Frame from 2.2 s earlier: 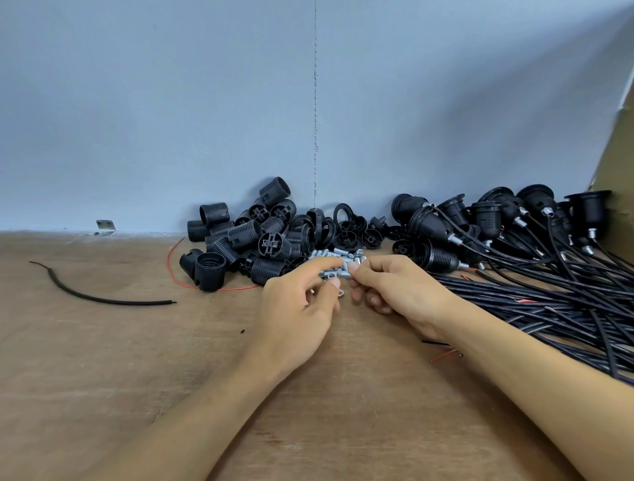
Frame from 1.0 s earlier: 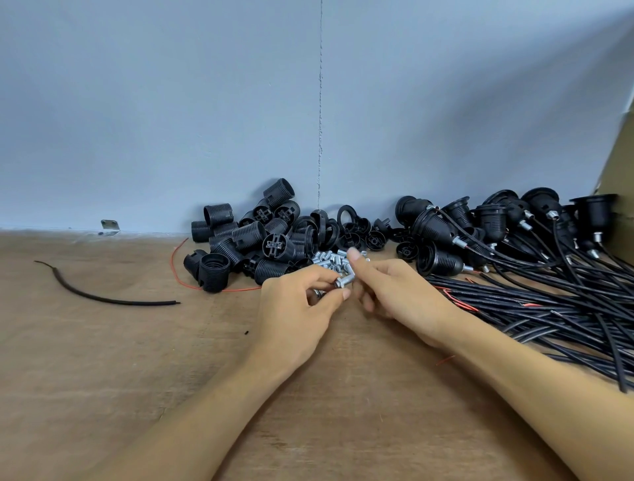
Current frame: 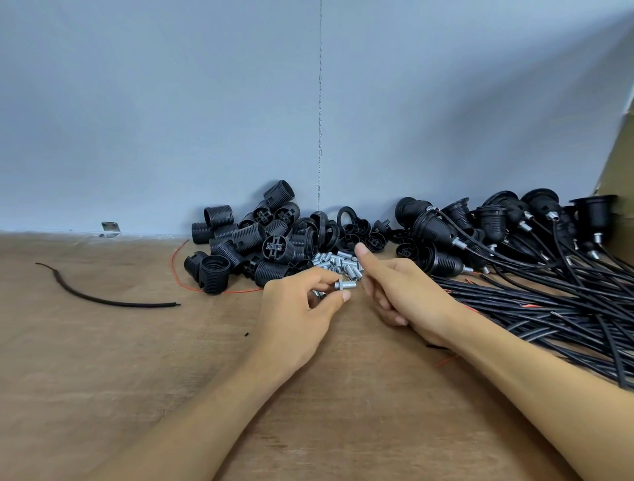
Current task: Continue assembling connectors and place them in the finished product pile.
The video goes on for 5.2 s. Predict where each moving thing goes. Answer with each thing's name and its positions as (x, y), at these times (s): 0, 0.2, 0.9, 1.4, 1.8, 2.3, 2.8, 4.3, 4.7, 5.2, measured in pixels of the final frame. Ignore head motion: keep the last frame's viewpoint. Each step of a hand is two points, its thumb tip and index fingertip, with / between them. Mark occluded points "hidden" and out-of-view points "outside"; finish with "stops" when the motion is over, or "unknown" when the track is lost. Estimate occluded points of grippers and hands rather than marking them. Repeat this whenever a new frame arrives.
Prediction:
silver threaded metal tube: (349, 285) (348, 286) (337, 287) (332, 282) (337, 282) (340, 283) (340, 284) (347, 283) (345, 286) (350, 289)
black domed socket cap: hidden hidden hidden hidden hidden hidden (354, 251) (358, 282) (357, 283) (363, 288)
right hand: (351, 253)/(363, 290) (344, 266)/(357, 296) (340, 274)/(347, 295) (354, 261)/(347, 260) (350, 260)/(345, 256) (360, 258)/(352, 251) (366, 249)/(364, 242) (367, 276)/(352, 268) (366, 287)/(353, 267) (366, 267)/(353, 278)

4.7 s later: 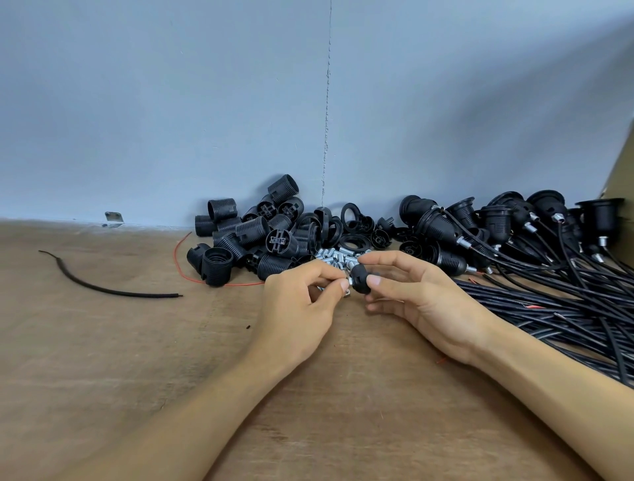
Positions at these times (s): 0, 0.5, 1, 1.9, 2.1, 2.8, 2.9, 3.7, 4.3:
silver threaded metal tube: (348, 282) (353, 285) (355, 284) (356, 283) (348, 278) hidden hidden (364, 288) hidden
black domed socket cap: (361, 279) (366, 284) (369, 283) (370, 278) (362, 271) (353, 265) (356, 268) (377, 287) (378, 289)
left hand: (343, 282)/(351, 282) (347, 287)/(353, 286) (349, 284)/(358, 285) (349, 283)/(361, 283) (343, 279)/(353, 279) (337, 276)/(344, 277) (338, 277)/(345, 279) (355, 285)/(363, 290) (363, 289)/(369, 299)
right hand: (369, 283)/(356, 263) (370, 263)/(356, 274) (371, 266)/(355, 275) (371, 255)/(363, 287) (380, 242)/(367, 302) (392, 237)/(355, 281) (392, 239)/(352, 263) (372, 257)/(364, 295) (370, 253)/(372, 307)

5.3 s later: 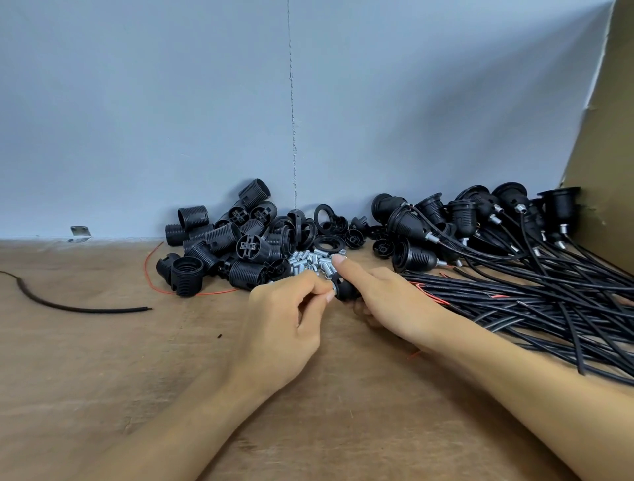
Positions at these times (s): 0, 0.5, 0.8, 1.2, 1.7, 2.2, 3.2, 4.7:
silver threaded metal tube: hidden (312, 290) (309, 295) (305, 301) (307, 303) (307, 303) hidden hidden
black domed socket cap: (345, 288) (329, 283) (296, 272) (321, 290) (324, 298) (323, 296) (289, 288) (291, 289)
black cable with red and black leads: hidden hidden hidden hidden (403, 290) (382, 287) (336, 280) (328, 300)
left hand: (322, 289)/(326, 299) (339, 292)/(332, 269) (314, 278)/(297, 255) (330, 305)/(328, 274) (332, 314)/(339, 280) (332, 311)/(337, 277) (287, 244)/(303, 278) (285, 252)/(302, 279)
right hand: (331, 251)/(348, 309) (338, 254)/(339, 316) (342, 283)/(340, 293) (380, 279)/(380, 277) (400, 291)/(399, 287) (384, 286)/(387, 289) (344, 286)/(338, 285) (328, 311)/(323, 290)

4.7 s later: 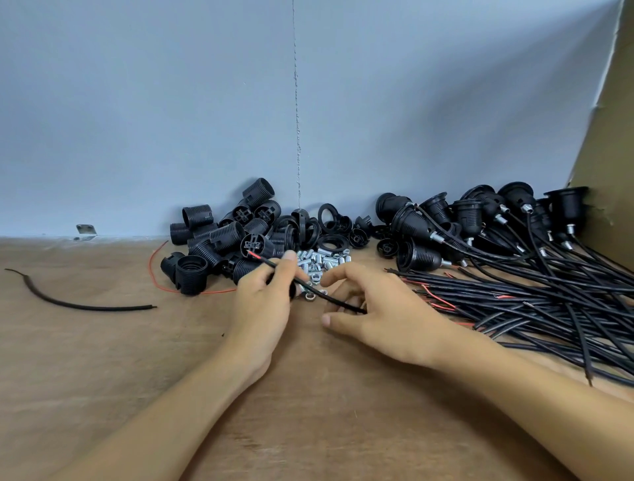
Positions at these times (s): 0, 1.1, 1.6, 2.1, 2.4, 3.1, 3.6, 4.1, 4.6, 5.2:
silver threaded metal tube: hidden hidden hidden hidden hidden (312, 310) (313, 284) (304, 276) (326, 288) (334, 288)
silver hex nut: hidden hidden hidden hidden hidden (320, 308) (321, 284) (312, 275) (334, 289) (340, 288)
black domed socket cap: (295, 289) (291, 286) (287, 284) (292, 287) (303, 307) (330, 305) (333, 284) (324, 276) (346, 287) (350, 286)
black cable with red and black leads: (332, 300) (340, 287) (346, 286) (346, 289) (341, 293) (358, 301) (361, 288) stops
left hand: (289, 251)/(306, 278) (271, 231)/(316, 274) (256, 232)/(315, 276) (263, 236)/(321, 280) (283, 248)/(334, 282) (330, 322)/(334, 288) (346, 296)/(329, 270) (329, 291)/(323, 266) (358, 307)/(340, 280) (356, 299)/(344, 274)
right hand: (331, 310)/(326, 290) (347, 282)/(343, 285) (357, 274)/(361, 294) (354, 277)/(370, 299) (349, 281)/(370, 302) (362, 288)/(395, 308) (365, 272)/(378, 306) (364, 270)/(372, 302) (359, 281)/(368, 306) (356, 285)/(371, 311)

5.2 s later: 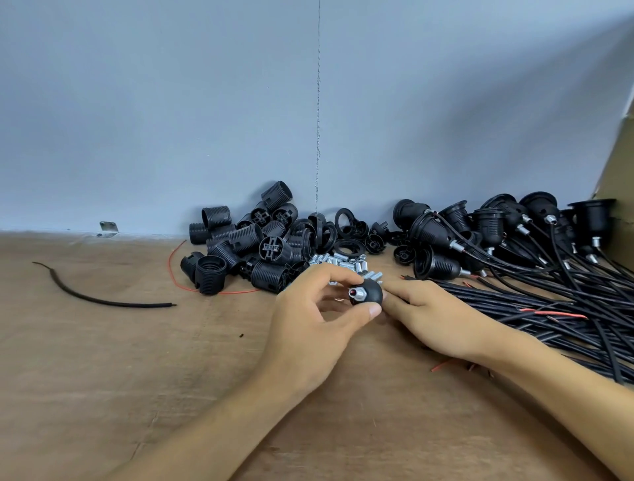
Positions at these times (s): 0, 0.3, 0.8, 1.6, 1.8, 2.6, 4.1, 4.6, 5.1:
silver threaded metal tube: (355, 294) (342, 280) (313, 268) (314, 265) (314, 264) (353, 277) hidden hidden hidden
silver hex nut: (361, 294) (350, 282) (339, 276) (323, 266) (319, 264) (359, 278) hidden hidden hidden
black domed socket cap: (371, 293) (364, 283) (331, 269) (324, 263) (330, 266) (370, 280) (369, 278) (357, 298) (371, 307)
black cable with red and black leads: (377, 292) (378, 293) (377, 281) (343, 264) (343, 268) (262, 296) (479, 279) (476, 308) (510, 326)
left hand: (376, 305)/(365, 280) (371, 295)/(355, 282) (334, 275)/(331, 272) (311, 262)/(317, 261) (321, 266)/(328, 264) (350, 272)/(362, 276) (344, 277)/(360, 286) (342, 283)/(352, 289) (298, 271)/(297, 248)
right hand: (374, 291)/(389, 318) (375, 278)/(390, 312) (382, 275)/(390, 298) (381, 282)/(373, 267) (387, 275)/(372, 280) (359, 302)/(355, 267) (383, 263)/(353, 298) (364, 277)/(361, 299) (374, 294)/(350, 286)

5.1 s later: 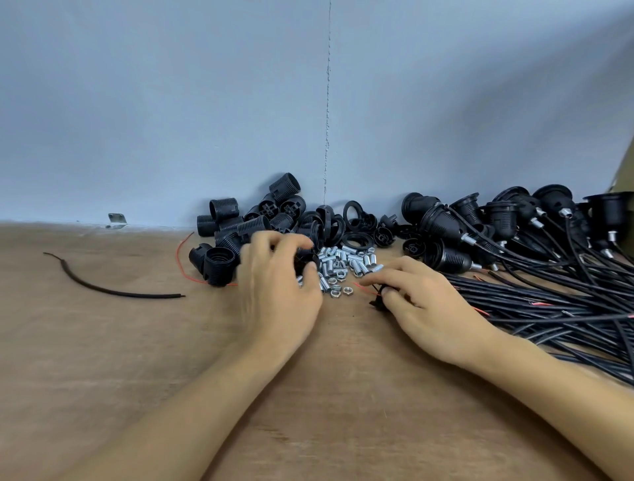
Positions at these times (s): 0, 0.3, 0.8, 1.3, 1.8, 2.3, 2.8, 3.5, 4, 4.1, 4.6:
black domed socket cap: (381, 300) (388, 300) (390, 303) (390, 305) (390, 308) (394, 312) (393, 320) (392, 331) (398, 333) (401, 335) (397, 328)
black cable with red and black leads: (525, 320) (527, 322) (528, 323) (540, 318) (538, 319) (528, 322) stops
black threaded lamp socket body: (285, 247) (281, 243) (287, 238) (350, 282) (347, 284) (345, 283) (348, 291) (351, 294) (351, 301) stops
left hand: (308, 264)/(307, 241) (302, 264)/(302, 235) (308, 266)/(305, 235) (361, 298)/(350, 277) (350, 302)/(358, 266) (344, 302)/(354, 265) (347, 310)/(362, 275) (344, 314)/(365, 280) (349, 318)/(372, 282) (360, 323)/(377, 283) (369, 323)/(373, 271)
right hand: (384, 287)/(360, 279) (364, 303)/(366, 303) (365, 308)/(365, 307) (385, 272)/(384, 277) (372, 285)/(372, 295) (359, 319)/(364, 325) (363, 311)/(369, 324) (363, 312)/(369, 327) (372, 317)/(375, 329) (373, 317)/(375, 330) (372, 303)/(376, 311)

